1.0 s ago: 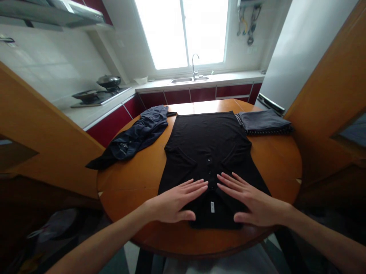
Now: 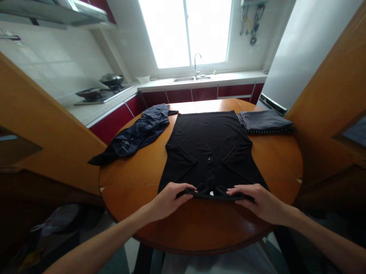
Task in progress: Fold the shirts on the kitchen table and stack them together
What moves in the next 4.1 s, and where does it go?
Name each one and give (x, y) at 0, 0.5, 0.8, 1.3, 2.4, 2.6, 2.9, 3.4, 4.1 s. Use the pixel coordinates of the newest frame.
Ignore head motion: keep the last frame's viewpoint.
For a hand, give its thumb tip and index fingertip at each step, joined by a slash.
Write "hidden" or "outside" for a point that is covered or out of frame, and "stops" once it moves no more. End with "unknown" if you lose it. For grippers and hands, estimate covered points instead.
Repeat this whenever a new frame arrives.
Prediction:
left hand: (191, 195)/(196, 192) (196, 166)/(187, 172) (195, 165)/(191, 167) (172, 177)/(171, 173) (198, 178)/(203, 163) (207, 184)/(209, 163) (202, 185)/(206, 164) (200, 181)/(203, 161) (208, 176)/(210, 161)
right hand: (236, 201)/(228, 196) (226, 163)/(223, 161) (224, 163)/(224, 158) (251, 176)/(250, 172) (218, 172)/(213, 159) (208, 178)/(204, 160) (210, 183)/(208, 161) (223, 175)/(223, 156) (217, 168)/(215, 154)

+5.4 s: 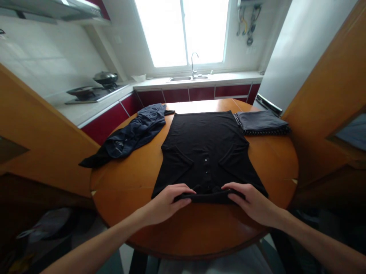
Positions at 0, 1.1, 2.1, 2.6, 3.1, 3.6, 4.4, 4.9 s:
black polo shirt: (206, 155) (206, 153) (207, 153) (206, 153) (206, 153) (206, 152) (206, 155) (205, 170)
left hand: (190, 201)/(196, 198) (188, 204)/(193, 180) (165, 195)/(166, 198) (171, 194)/(178, 180) (198, 207)/(207, 184) (164, 194)/(184, 189) (158, 201)/(175, 196) (152, 230)/(170, 223)
right hand: (229, 195)/(221, 191) (230, 201)/(224, 177) (249, 188)/(249, 190) (245, 187)/(239, 179) (221, 200)/(211, 181) (249, 192)/(229, 186) (260, 196)/(244, 193) (270, 215)/(254, 207)

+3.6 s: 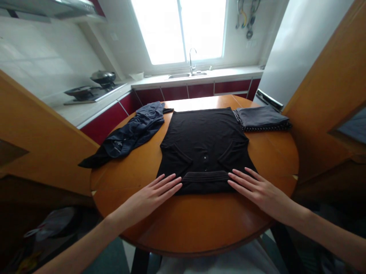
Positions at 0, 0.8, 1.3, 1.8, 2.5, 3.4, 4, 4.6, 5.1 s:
black polo shirt: (205, 150) (204, 152) (204, 168) (203, 160) (201, 146) (200, 143) stops
left hand: (163, 193)/(183, 188) (157, 200)/(174, 195) (151, 229)/(169, 222) unknown
right hand: (248, 190)/(228, 184) (260, 193)/(244, 190) (270, 212)/(254, 205) (266, 192)/(257, 192) (229, 140)/(230, 139) (226, 132)/(226, 133) (204, 149)/(203, 138) (243, 133)/(242, 134) (249, 157)/(251, 159)

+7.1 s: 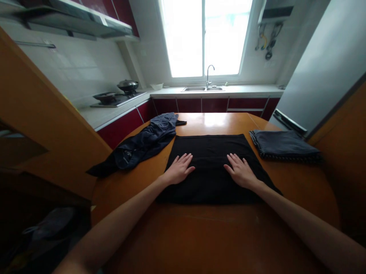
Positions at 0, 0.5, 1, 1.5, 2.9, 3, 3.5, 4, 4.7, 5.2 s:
left hand: (193, 167)/(194, 157) (180, 160)/(176, 161) (170, 181)/(161, 187) (161, 195)/(155, 199) (207, 174)/(205, 159) (207, 174)/(205, 159) unknown
right hand: (224, 166)/(226, 157) (245, 158)/(244, 157) (242, 158)/(242, 155) (229, 166)/(231, 157) (217, 172)/(215, 159) (216, 173)/(214, 161) (216, 173)/(214, 160) (216, 173)/(215, 160) (237, 160)/(245, 152) (213, 177)/(210, 164)

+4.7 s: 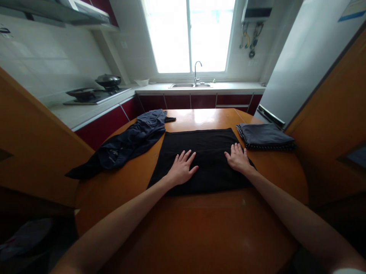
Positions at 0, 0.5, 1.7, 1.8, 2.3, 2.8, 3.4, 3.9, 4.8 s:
right hand: (226, 152)/(232, 145) (204, 169)/(200, 157) (223, 152)/(227, 144) (216, 156)/(217, 146) (205, 170)/(203, 156) (213, 168)/(206, 156) (221, 155)/(222, 147) (211, 163)/(207, 153) (220, 155)/(222, 148)

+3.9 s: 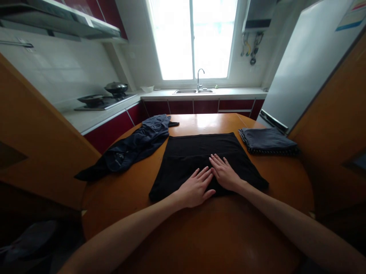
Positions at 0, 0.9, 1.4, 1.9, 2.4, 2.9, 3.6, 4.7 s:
left hand: (216, 192)/(216, 174) (213, 188)/(215, 172) (200, 161)/(201, 154) (205, 166)/(205, 156) (183, 164)/(181, 155) (170, 161)/(167, 154) (181, 170)/(181, 159) (154, 198)/(174, 191)
right hand: (214, 167)/(209, 157) (223, 159)/(224, 152) (209, 160)/(206, 153) (208, 163)/(206, 155) (225, 157)/(226, 151) (233, 157)/(234, 150) (230, 161)/(227, 153) (262, 190)/(248, 184)

